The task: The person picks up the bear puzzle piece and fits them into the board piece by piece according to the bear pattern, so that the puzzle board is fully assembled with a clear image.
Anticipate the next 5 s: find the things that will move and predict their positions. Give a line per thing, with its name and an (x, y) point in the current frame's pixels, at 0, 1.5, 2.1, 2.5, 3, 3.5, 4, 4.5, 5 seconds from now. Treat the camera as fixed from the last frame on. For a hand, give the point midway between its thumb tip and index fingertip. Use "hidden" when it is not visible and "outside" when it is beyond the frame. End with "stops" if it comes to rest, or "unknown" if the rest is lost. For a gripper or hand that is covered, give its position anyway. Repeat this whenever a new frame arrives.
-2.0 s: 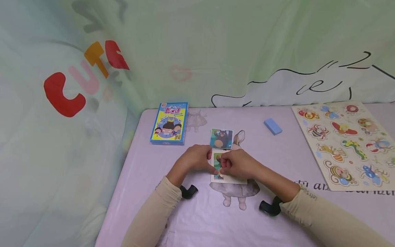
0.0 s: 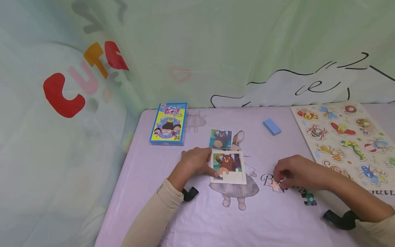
orange-brown bear belly puzzle piece: (278, 185) (248, 171) (226, 173) (225, 173) stops
right hand: (285, 186) (260, 170) (241, 171) stops

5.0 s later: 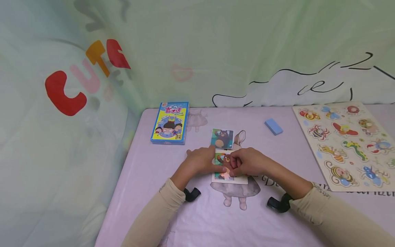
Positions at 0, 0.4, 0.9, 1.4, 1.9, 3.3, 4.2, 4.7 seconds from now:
right hand: (240, 171) (241, 171) (242, 171) (242, 171) (242, 172) (297, 179) (314, 192) (310, 195)

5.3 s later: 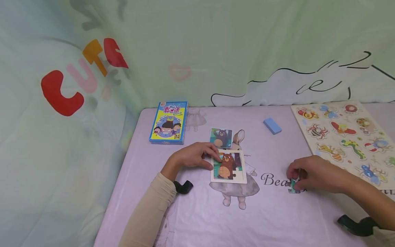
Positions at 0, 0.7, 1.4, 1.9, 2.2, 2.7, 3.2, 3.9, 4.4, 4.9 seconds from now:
green and purple corner puzzle piece: (294, 186) (286, 178) (256, 172) (247, 171) (242, 172) (238, 173) stops
left hand: (225, 165) (226, 165) (226, 164) (226, 165) (226, 165) (226, 165) (226, 165) (234, 165) (239, 168) (240, 169)
right hand: (298, 185) (292, 174) (264, 167) (256, 166) (251, 168) (248, 169) (248, 170) (251, 172) stops

